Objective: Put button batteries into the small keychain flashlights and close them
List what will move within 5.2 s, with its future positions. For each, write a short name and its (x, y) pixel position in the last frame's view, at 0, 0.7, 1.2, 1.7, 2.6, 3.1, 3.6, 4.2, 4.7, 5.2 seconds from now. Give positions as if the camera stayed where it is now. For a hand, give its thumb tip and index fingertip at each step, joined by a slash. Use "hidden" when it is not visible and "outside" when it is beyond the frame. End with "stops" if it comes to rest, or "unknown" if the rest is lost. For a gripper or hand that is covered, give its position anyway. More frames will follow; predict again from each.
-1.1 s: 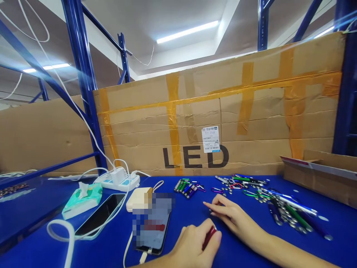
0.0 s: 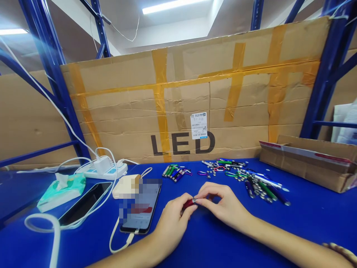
red keychain flashlight: (189, 203) (191, 212) (196, 210) (198, 215) (189, 210) (189, 207) (190, 205) (188, 198) (179, 193) (176, 195)
small silver end cap: (194, 200) (197, 209) (200, 208) hidden hidden hidden hidden hidden hidden hidden
red carabiner clip: (220, 170) hidden hidden hidden hidden hidden hidden hidden (201, 190) (192, 202)
left hand: (195, 204)/(194, 211) (199, 214)/(200, 221) (197, 214)/(203, 220) (194, 217)/(202, 224) (198, 209)/(200, 212) (198, 204)/(200, 207) (198, 202)/(199, 207) (194, 196)/(196, 204) (188, 187)/(187, 203) (189, 190)/(182, 197)
right hand: (195, 198)/(195, 202) (200, 203)/(202, 212) (200, 207)/(207, 218) (195, 210)/(211, 229) (199, 203)/(190, 194) (204, 183)/(199, 175) (220, 175)/(219, 172) (222, 175)/(224, 180) (207, 181)/(205, 190) (199, 205)/(197, 204)

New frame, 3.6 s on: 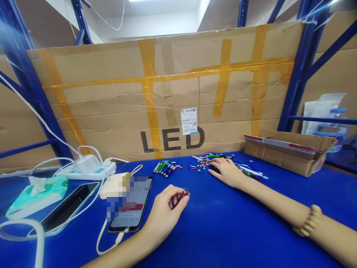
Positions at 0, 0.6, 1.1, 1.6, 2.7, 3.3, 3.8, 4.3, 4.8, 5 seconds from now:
red keychain flashlight: (180, 198) (178, 192) (170, 187) (167, 190) (171, 193) stops
red carabiner clip: hidden hidden (191, 182) (182, 195) (186, 186) (193, 201) (195, 205) (186, 201) stops
left hand: (188, 195)/(190, 199) (185, 189)/(187, 197) (178, 181)/(178, 197) (179, 184)/(172, 192) (182, 189)/(179, 194) (183, 187)/(175, 196) (185, 191)/(178, 196) (184, 191)/(176, 193) (178, 190)/(174, 194) (179, 191)/(176, 196)
right hand: (209, 168)/(208, 166) (211, 168)/(213, 173) (196, 174)/(195, 183) (190, 197)/(187, 196) (183, 186)/(184, 194) (184, 207)/(198, 206) (184, 217)/(194, 213) (187, 206)/(181, 205) (186, 203)/(177, 198) (186, 202)/(180, 200)

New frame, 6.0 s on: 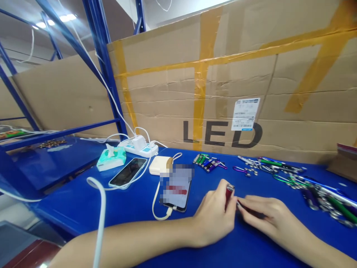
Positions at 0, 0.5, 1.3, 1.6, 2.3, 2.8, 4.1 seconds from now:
red keychain flashlight: (228, 196) (221, 193) (244, 208) (241, 204) (243, 203) hidden (225, 170)
left hand: (233, 198)/(232, 201) (233, 196)/(227, 198) (239, 217)/(224, 215) (239, 207)/(224, 209) (238, 200)/(237, 202) (228, 168)/(226, 160) (251, 230)/(241, 246)
right hand: (237, 209)/(235, 217) (238, 210)/(234, 212) (245, 203)/(240, 198) (245, 206)/(238, 207) (252, 184)/(245, 179) (276, 178)/(273, 168) (327, 183)/(327, 187)

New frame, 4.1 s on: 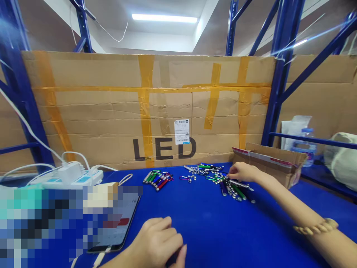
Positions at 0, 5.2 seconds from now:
right hand: (230, 175)/(231, 178) (224, 168)/(225, 168)

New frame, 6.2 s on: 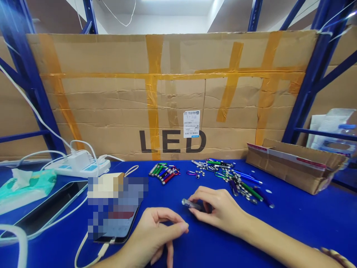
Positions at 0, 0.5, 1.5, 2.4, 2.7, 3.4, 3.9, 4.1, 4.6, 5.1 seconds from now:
left hand: (190, 221)/(184, 230) (190, 220)/(188, 231) (186, 210)/(187, 224) (187, 218)/(185, 228) (188, 219)/(186, 226) (189, 219)/(187, 230) (189, 217)/(185, 227) (187, 215)/(187, 223) (186, 212)/(186, 222) (188, 212)/(186, 229)

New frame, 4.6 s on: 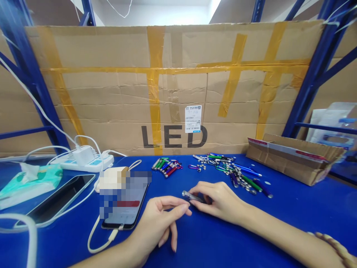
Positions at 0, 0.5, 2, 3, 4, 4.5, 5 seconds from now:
silver keychain flashlight: (191, 197) (192, 197) (181, 208) (161, 204) (164, 208) (171, 211) (176, 221)
small button battery: hidden hidden hidden hidden (210, 178) (190, 193) (184, 219)
left hand: (190, 201)/(190, 210) (191, 201)/(190, 216) (190, 199)/(184, 220) (184, 194)/(170, 203) (183, 195)/(170, 212) (187, 202)/(171, 216) (179, 219)/(173, 227)
right hand: (193, 202)/(190, 197) (193, 202)/(189, 197) (185, 227)/(179, 206) (205, 177)/(202, 167) (211, 175)/(211, 176) (192, 193)/(191, 193) (192, 226)/(184, 225)

